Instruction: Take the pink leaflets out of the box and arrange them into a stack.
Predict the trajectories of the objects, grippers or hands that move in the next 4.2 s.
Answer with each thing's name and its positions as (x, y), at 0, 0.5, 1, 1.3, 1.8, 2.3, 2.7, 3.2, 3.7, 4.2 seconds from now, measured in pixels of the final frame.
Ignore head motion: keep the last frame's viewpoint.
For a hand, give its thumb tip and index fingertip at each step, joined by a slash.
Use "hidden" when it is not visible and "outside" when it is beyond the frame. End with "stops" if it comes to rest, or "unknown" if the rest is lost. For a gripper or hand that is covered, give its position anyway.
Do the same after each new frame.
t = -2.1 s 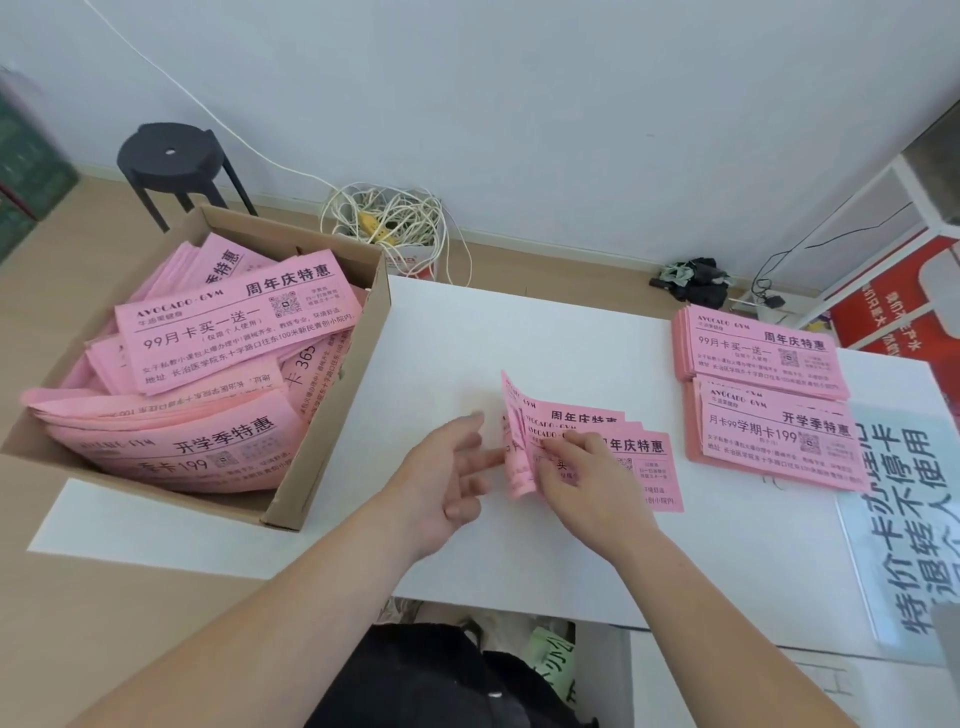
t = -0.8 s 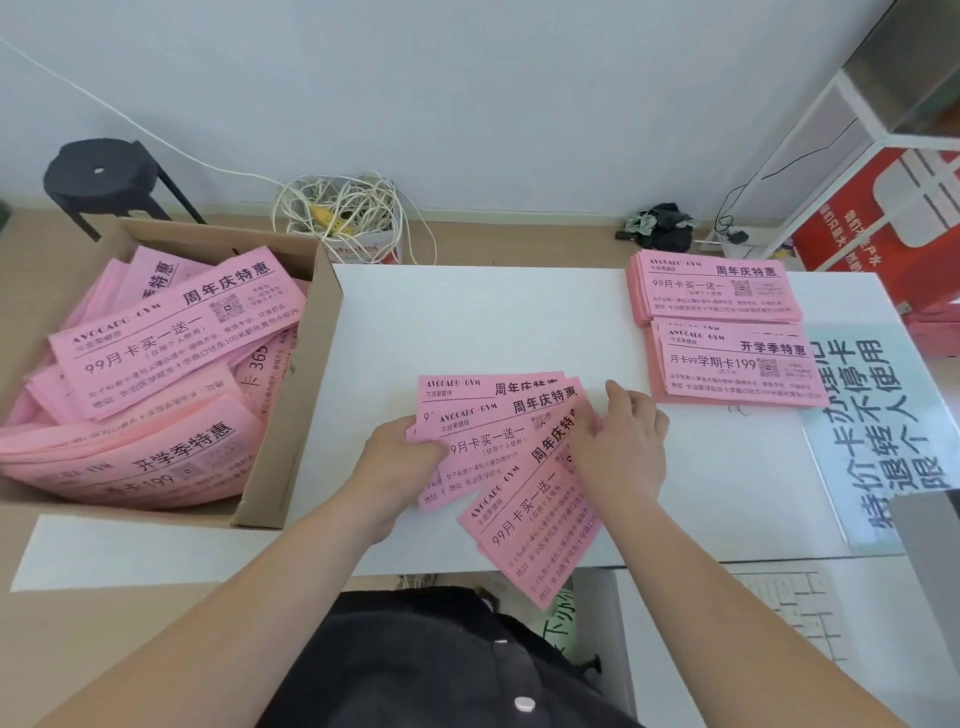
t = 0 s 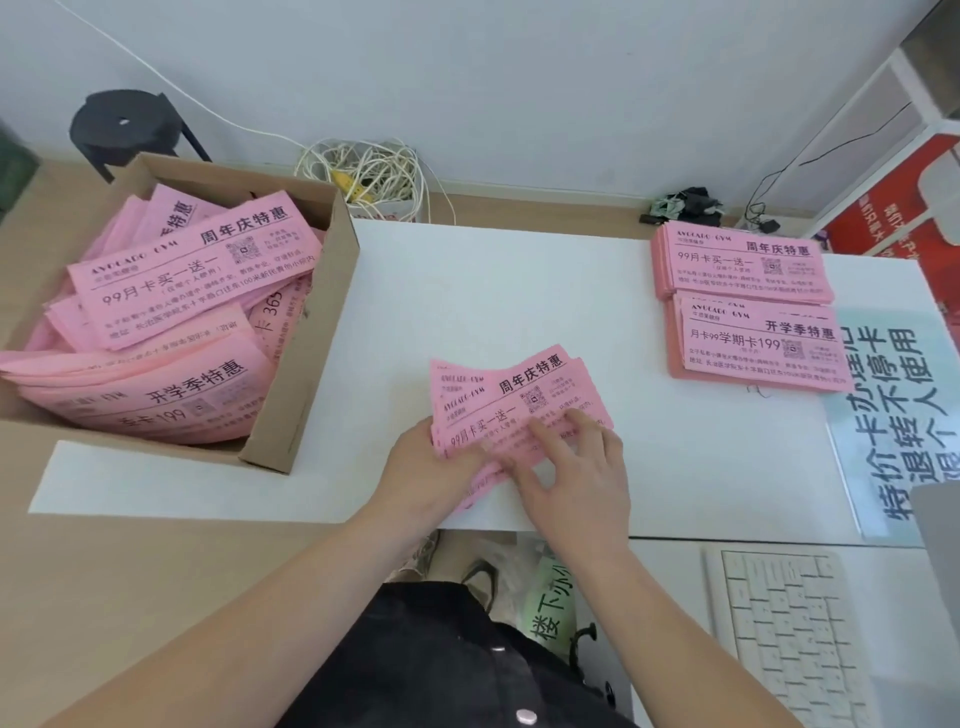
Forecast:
bunch of pink anniversary leaflets: (516, 413) (537, 357) (518, 364) (552, 338) (746, 337) (738, 348) (734, 346) (764, 341) stops
bunch of pink back-to-school leaflets: (150, 390) (150, 390) (150, 390) (150, 390) (150, 390) (150, 390) (150, 390) (150, 390) (150, 390) (242, 400)
left hand: (480, 438)/(487, 418) (467, 372)/(475, 348) (459, 386)/(457, 359) (476, 336)/(493, 328) (684, 316)/(681, 299) (700, 355)/(695, 331) (705, 360)/(698, 326) (640, 320)/(637, 293) (256, 259)/(261, 245) (99, 351)/(115, 309)
right hand: (510, 451)/(535, 422) (602, 381)/(610, 367) (587, 389)/(575, 355) (651, 349)/(631, 325) (847, 322)/(861, 292) (761, 345)/(845, 299) (744, 372)/(812, 314) (678, 300)/(682, 270) (337, 213)/(331, 197) (176, 327)/(181, 308)

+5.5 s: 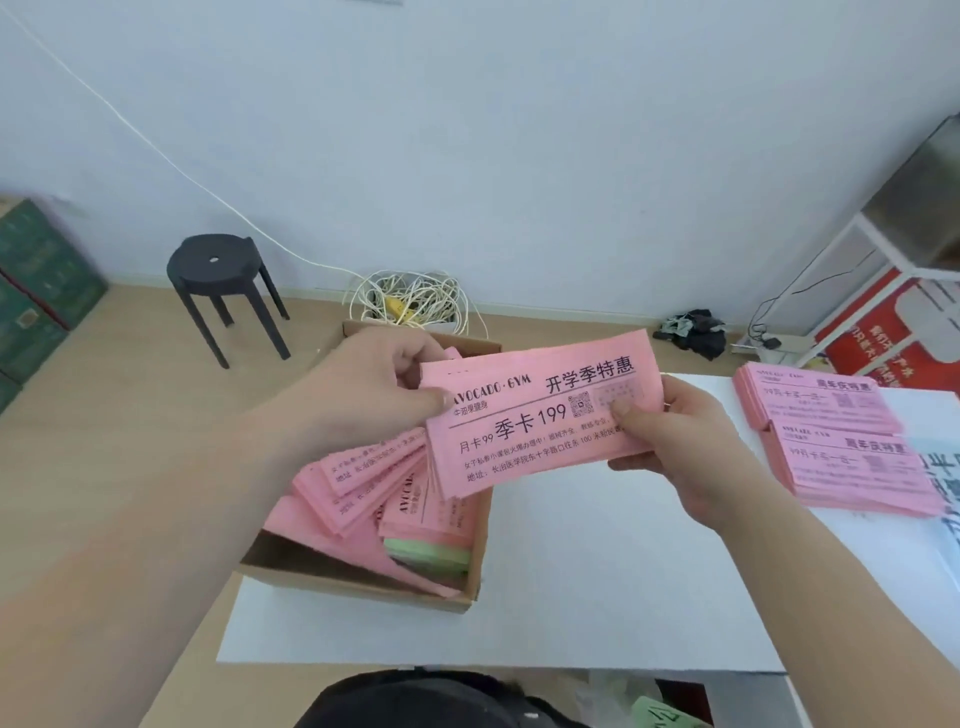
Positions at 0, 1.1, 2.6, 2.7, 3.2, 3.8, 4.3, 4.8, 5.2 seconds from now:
bunch of pink back-to-school leaflets: (543, 413) (648, 526) (644, 524) (645, 525) (643, 522) (645, 522) (640, 525) (638, 524) (654, 523)
left hand: (446, 399)/(451, 383) (599, 548)/(611, 511) (591, 557)/(575, 519) (575, 546)/(579, 521) (553, 563)/(571, 526) (589, 583)/(627, 547) (566, 543)/(563, 511) (582, 589)/(620, 552) (607, 528)/(602, 503)
right hand: (614, 408)/(611, 396) (647, 520)/(646, 501) (624, 518)/(658, 555) (624, 518)/(651, 550) (609, 542)/(627, 533) (619, 514)/(616, 533) (604, 551)/(634, 497) (644, 515)/(665, 549) (639, 502)/(688, 543)

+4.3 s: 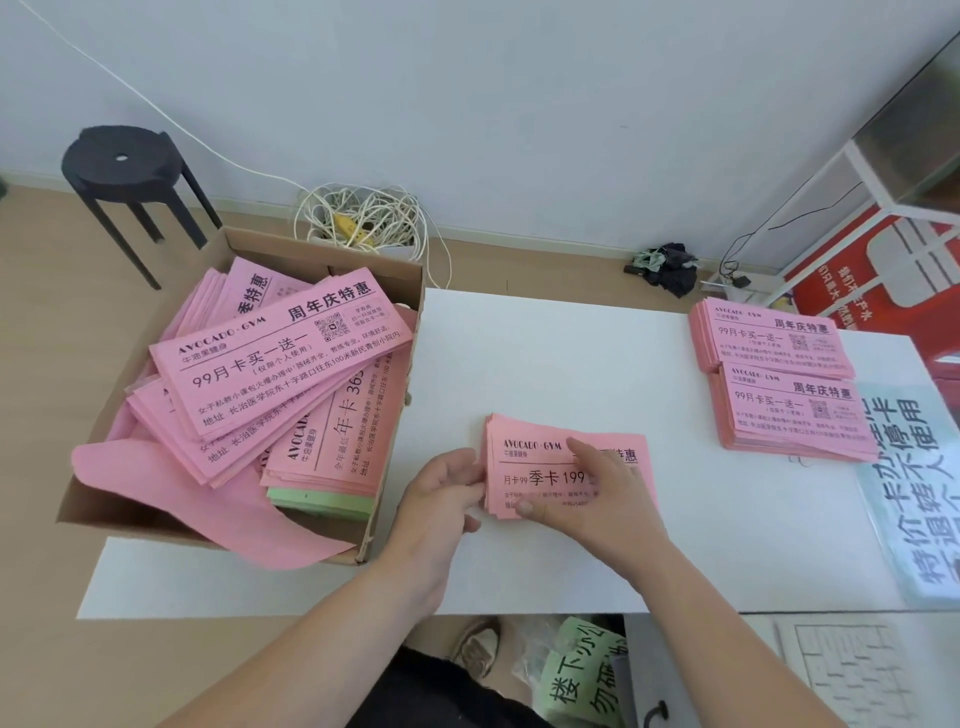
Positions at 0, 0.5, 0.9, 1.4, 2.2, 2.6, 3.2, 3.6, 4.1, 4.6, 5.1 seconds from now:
bunch of pink back-to-school leaflets: (567, 471) (569, 471) (585, 474) (585, 477) (586, 473) (577, 472) (581, 474) (592, 476) (608, 459) (608, 462) (608, 440)
left hand: (479, 492)/(480, 457) (493, 540)/(537, 502) (524, 478)/(523, 450) (550, 491)/(521, 466) (526, 485)/(522, 490) (488, 477)/(501, 484) (491, 440)/(506, 447) (544, 445)/(542, 440) (525, 432)/(535, 430) (520, 453)/(528, 449) (504, 434)/(529, 445)
right hand: (517, 503)/(562, 443) (568, 463)/(587, 498) (561, 450)/(609, 494) (561, 463)/(571, 496) (563, 461)/(592, 502) (582, 475)/(588, 498) (575, 546)/(545, 485) (630, 488)/(601, 473) (681, 470)/(685, 455) (675, 483)/(669, 454) (688, 471)/(671, 438)

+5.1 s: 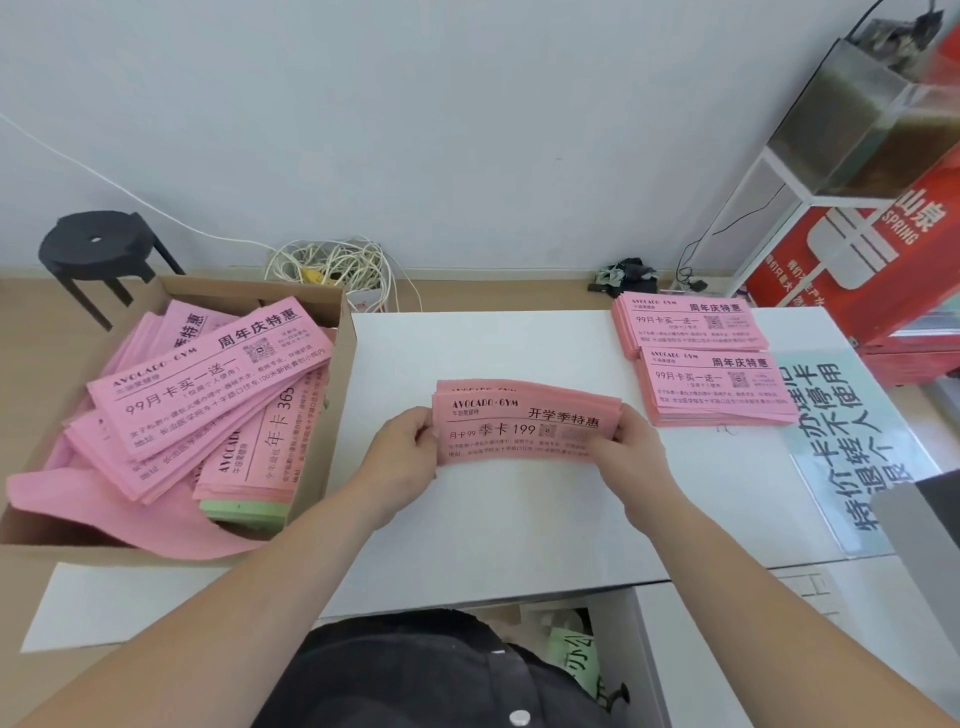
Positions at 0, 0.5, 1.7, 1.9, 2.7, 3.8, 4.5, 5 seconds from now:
bunch of pink back-to-school leaflets: (525, 423) (532, 431) (547, 478) (550, 481) (541, 476) (700, 495) (728, 457) (728, 457)
left hand: (427, 430)/(450, 436) (474, 391)/(467, 411) (490, 453)/(471, 408) (511, 520)/(510, 416) (488, 491)/(492, 453) (652, 488)/(663, 467) (278, 417)/(301, 403) (89, 426)/(118, 375)
right hand: (604, 443)/(584, 415) (585, 396)/(593, 419) (620, 467)/(613, 445) (604, 471)/(631, 424) (616, 485)/(619, 435) (693, 488)/(693, 470) (356, 365)/(348, 334) (247, 398)/(244, 368)

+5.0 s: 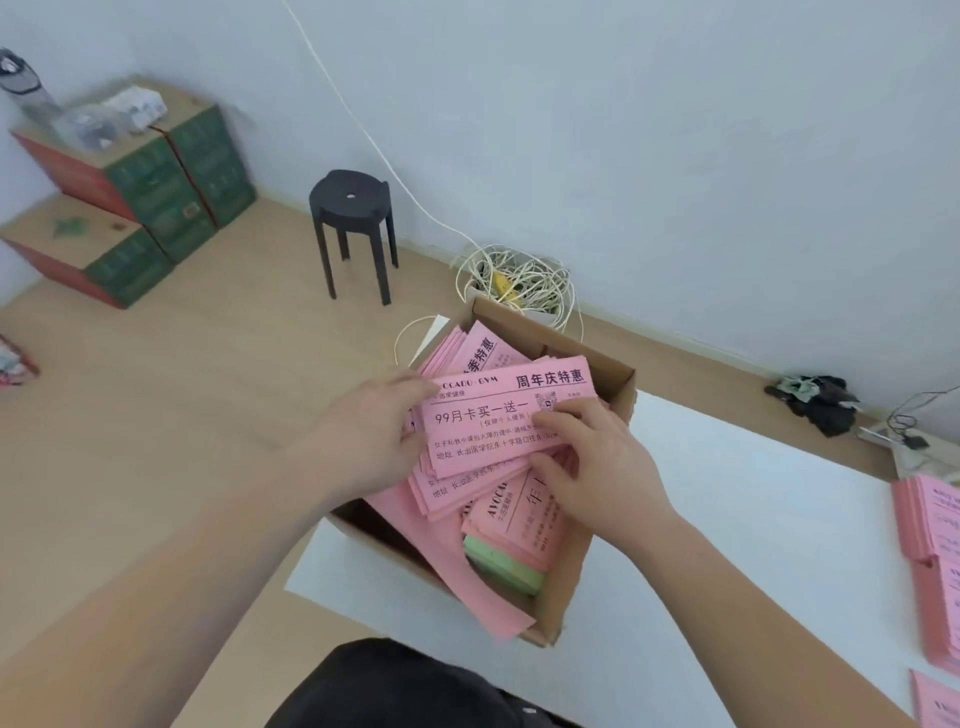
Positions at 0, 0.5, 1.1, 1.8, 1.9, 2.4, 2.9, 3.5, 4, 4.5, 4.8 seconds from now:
bunch of pink anniversary leaflets: (507, 413) (517, 435) (528, 445) (534, 441) (538, 440) (517, 447) (524, 447) (720, 499) (761, 636) (730, 633) (715, 633)
left hand: (412, 431)/(439, 388) (458, 433)/(457, 420) (456, 508)/(487, 484) (463, 458)/(497, 429) (479, 472)/(520, 431) (405, 471)/(444, 437) (511, 414)/(503, 446) (639, 506)/(695, 497) (685, 635)/(727, 585) (642, 591)/(659, 581) (632, 609)/(647, 575)
right hand: (536, 456)/(535, 421) (524, 456)/(533, 432) (525, 424)/(546, 449) (514, 432)/(531, 452) (511, 443)/(528, 451) (529, 469)/(528, 461) (555, 394)/(534, 424) (792, 512)/(793, 488) (844, 697)/(841, 670) (814, 695)/(795, 674) (796, 664)/(791, 623)

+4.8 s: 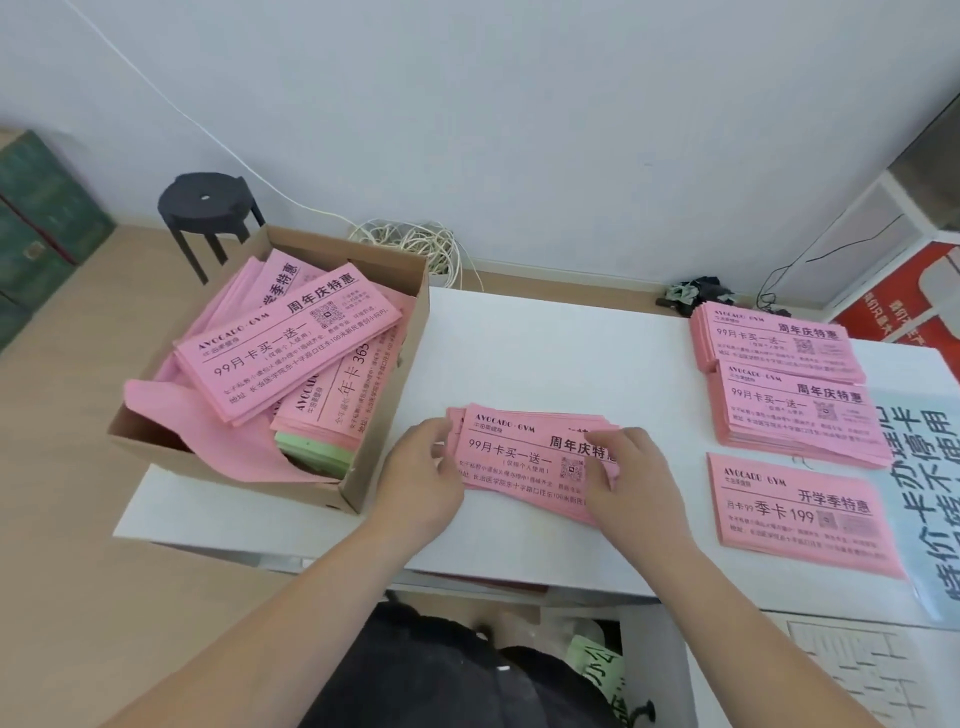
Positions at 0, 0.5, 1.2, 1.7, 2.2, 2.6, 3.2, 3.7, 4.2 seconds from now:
bunch of pink anniversary leaflets: (531, 461) (537, 449) (535, 440) (534, 440) (538, 437) (549, 455) (596, 424) (588, 428) (586, 436)
left hand: (448, 457)/(459, 427) (515, 483)/(523, 453) (474, 463)/(488, 424) (469, 466)/(463, 435) (468, 424)/(496, 434) (477, 427)/(489, 417) (511, 421)/(514, 413) (520, 431)/(521, 412) (539, 397)/(525, 404)
right hand: (590, 461)/(588, 433) (523, 415)/(549, 474) (511, 423)/(542, 463) (509, 429)/(550, 468) (515, 421)/(525, 440) (607, 462)/(607, 418) (674, 450)/(678, 433) (627, 454)/(638, 438) (647, 403)/(640, 427)

